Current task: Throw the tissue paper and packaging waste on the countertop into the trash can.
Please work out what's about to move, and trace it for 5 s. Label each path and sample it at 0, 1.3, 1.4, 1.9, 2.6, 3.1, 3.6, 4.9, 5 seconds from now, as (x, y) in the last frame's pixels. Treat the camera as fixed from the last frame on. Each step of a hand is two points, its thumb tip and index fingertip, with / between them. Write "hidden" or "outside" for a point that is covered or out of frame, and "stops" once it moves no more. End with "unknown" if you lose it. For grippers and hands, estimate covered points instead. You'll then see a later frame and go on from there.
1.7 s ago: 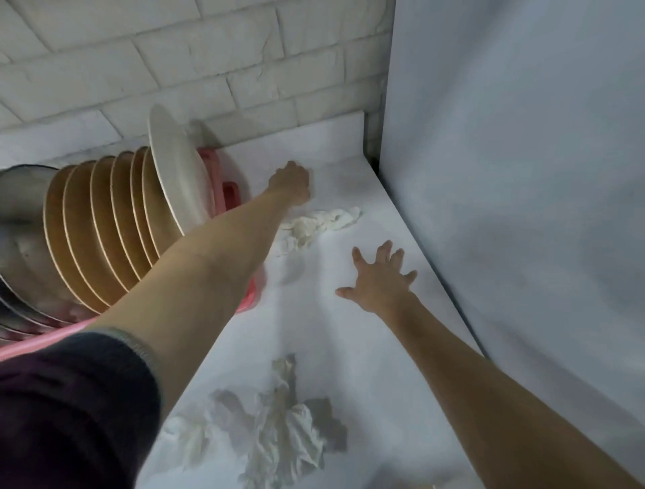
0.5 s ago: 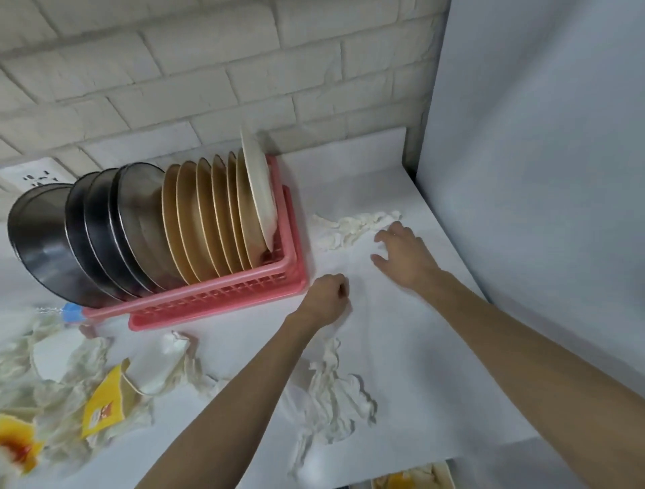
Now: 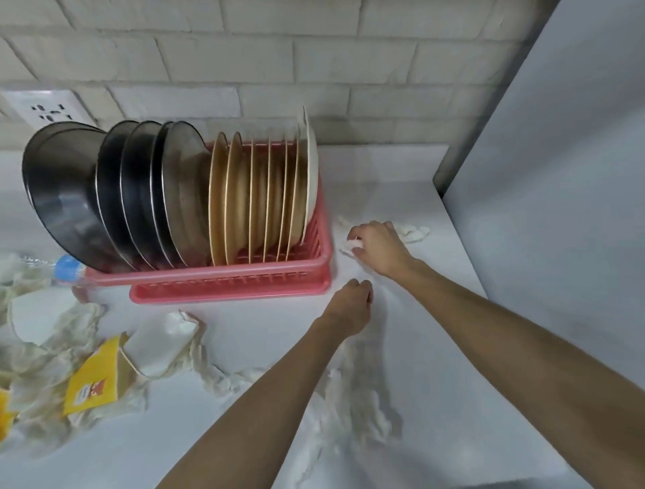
small white tissue scrap: hidden (398, 312) (403, 318) outside outside outside outside hidden hidden
small white tissue wad: (353, 246) (453, 351) (460, 362) hidden hidden hidden hidden hidden hidden
left hand: (359, 300)/(366, 301) (432, 320)/(420, 326) (435, 324)/(428, 331) outside outside outside outside outside outside
right hand: (357, 244)/(351, 237) (444, 338)/(434, 349) (450, 333)/(460, 371) outside outside outside outside outside outside

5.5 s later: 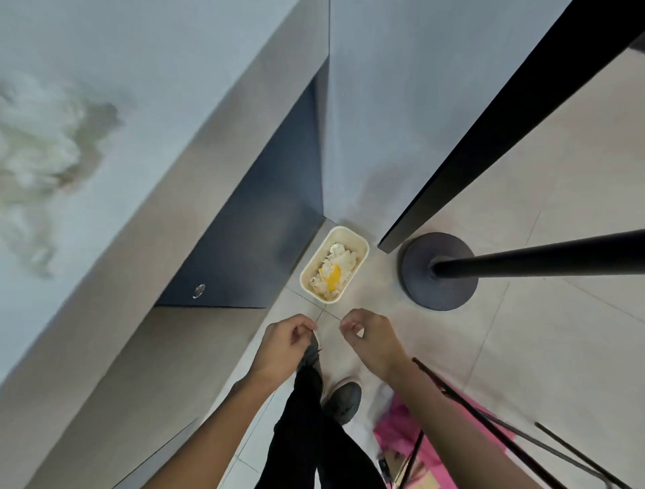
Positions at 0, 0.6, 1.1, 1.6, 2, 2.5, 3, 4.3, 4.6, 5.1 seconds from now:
long crumpled white tissue: (25, 161) (25, 161) (48, 170) (2, 165) outside outside outside (168, 174) (235, 259) (277, 315)
crumpled white tissue: (50, 116) (50, 116) (50, 116) (50, 116) (28, 140) outside outside (329, 133) (440, 305) (488, 416)
left hand: (304, 336)/(317, 336) (199, 405)/(228, 397) outside outside unknown
right hand: (346, 330)/(342, 333) (315, 348)/(312, 364) (101, 233)/(102, 256) (51, 118)/(43, 84) (38, 170)/(41, 110) outside outside (311, 166)/(319, 152) (375, 200)/(418, 288) (388, 412)/(434, 391)

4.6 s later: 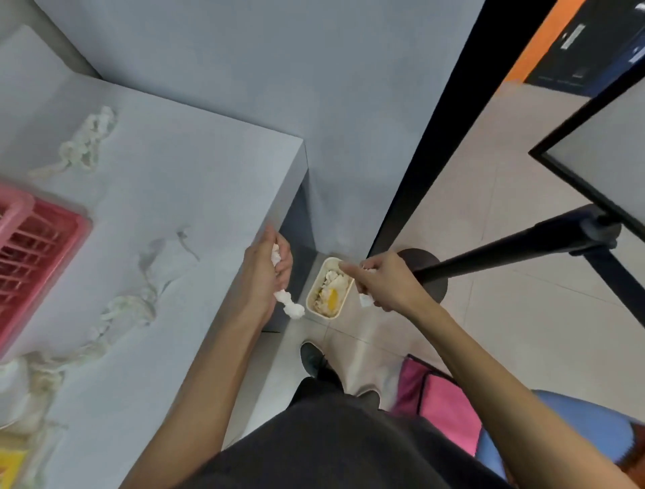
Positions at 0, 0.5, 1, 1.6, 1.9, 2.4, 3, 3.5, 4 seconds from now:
long crumpled white tissue: (283, 292) (313, 323) (328, 295) (312, 310) (315, 306) (325, 294) hidden hidden hidden
crumpled white tissue: (366, 294) (389, 329) (350, 313) (343, 307) (338, 305) (343, 304) (339, 284) (332, 284) (332, 284)
left hand: (271, 223)/(284, 259) (302, 297)/(309, 296) (331, 283)/(337, 284) (314, 276)/(318, 295) (308, 276)/(312, 292) (330, 294)/(329, 293) (325, 305)/(330, 301) (334, 320)/(334, 316) (331, 305)/(334, 304)
right hand: (340, 261)/(363, 291) (359, 340)/(377, 331) (335, 313)/(338, 316) (340, 283)/(344, 307) (339, 296)/(338, 300) (344, 293)/(346, 304) (340, 284)/(337, 278) (335, 285)/(332, 280) (340, 289)/(335, 288)

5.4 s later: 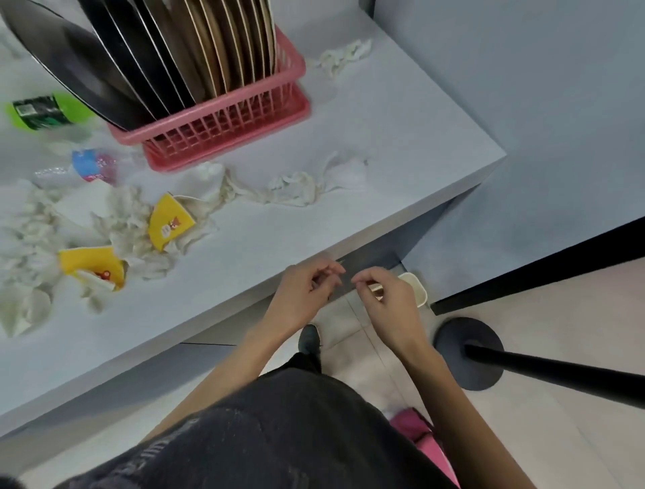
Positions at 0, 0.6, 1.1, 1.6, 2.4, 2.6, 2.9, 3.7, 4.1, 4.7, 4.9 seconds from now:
crumpled off-white tissue: (292, 189) (294, 173) (291, 148) (286, 189) (283, 161) (278, 167) (270, 170) hidden hidden hidden hidden
thin white tissue sheet: (345, 172) (345, 172) (345, 172) (307, 181) (367, 164) (354, 167) (352, 166) (383, 204) (430, 226) hidden hidden
left hand: (334, 278)/(345, 275) (292, 181)/(301, 168) (276, 147)/(286, 141) (285, 185)/(275, 208) (292, 157)/(291, 163) (302, 167)/(298, 165) (286, 170)/(299, 168) (324, 174)/(339, 171) (384, 204)/(395, 208) (463, 236)/(463, 257) (466, 237)/(460, 262)
right hand: (359, 283)/(350, 284) (354, 219)/(343, 218) (356, 182)/(346, 177) (317, 187)/(316, 168) (354, 139)/(366, 148) (344, 154)/(349, 148) (328, 137)/(338, 167) (378, 181)/(370, 173) (436, 188)/(436, 219) (487, 264)/(490, 284) (479, 263)/(481, 286)

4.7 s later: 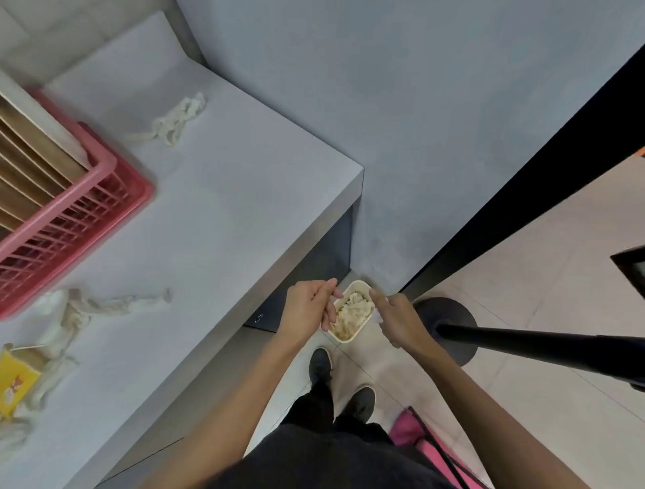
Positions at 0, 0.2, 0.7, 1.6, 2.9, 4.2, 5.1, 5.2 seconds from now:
left hand: (333, 278)/(341, 300) (339, 275)/(341, 304) (334, 281)/(327, 308) (344, 317)/(340, 328) (342, 343)/(335, 309) (349, 345)/(349, 325) (320, 304)/(325, 292) (301, 285)/(306, 272)
right hand: (374, 290)/(378, 315) (367, 292)/(373, 319) (359, 291)/(371, 313) (367, 319)/(369, 329) (355, 326)/(357, 332) (368, 325)/(364, 325) (343, 312)/(334, 295) (331, 290)/(322, 274)

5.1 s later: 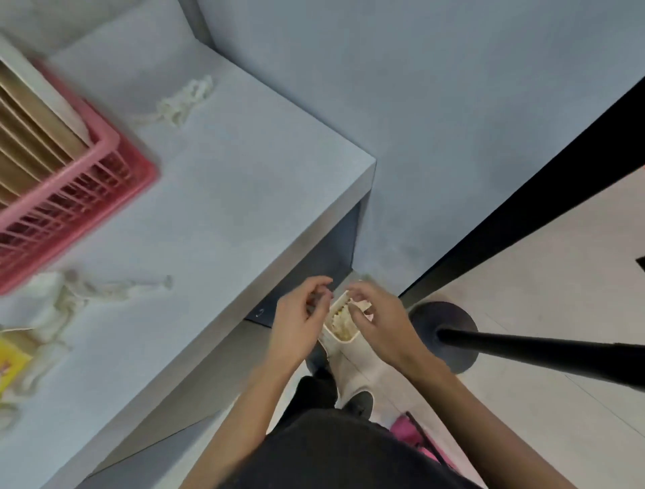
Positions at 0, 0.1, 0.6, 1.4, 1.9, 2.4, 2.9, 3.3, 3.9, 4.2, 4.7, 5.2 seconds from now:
twisted white tissue strip: (172, 109) (172, 109) (172, 109) (187, 114) (207, 141) (196, 139) (188, 142) (203, 167) (188, 148) (194, 174) (145, 169) (132, 195)
small white tissue piece: (200, 88) (200, 88) (200, 88) (200, 88) (200, 88) (206, 103) (237, 133) (267, 163) (281, 189) stops
left hand: (329, 296)/(334, 284) (310, 275)/(315, 263) (216, 176)/(220, 162) (187, 115)/(185, 114) (183, 140)/(191, 145) (199, 155)/(179, 129) (192, 161)/(173, 129) (185, 170)/(200, 160) (179, 105)/(157, 124) (181, 165)/(175, 152) (152, 186)/(166, 188) (107, 177)/(118, 188)
right hand: (352, 306)/(343, 288) (340, 282)/(331, 266) (275, 189)/(275, 170) (267, 144)/(271, 145) (245, 116)/(244, 110) (205, 105)/(201, 97) (242, 118)/(253, 126) (257, 162)/(274, 172) (267, 188)/(286, 196) stops

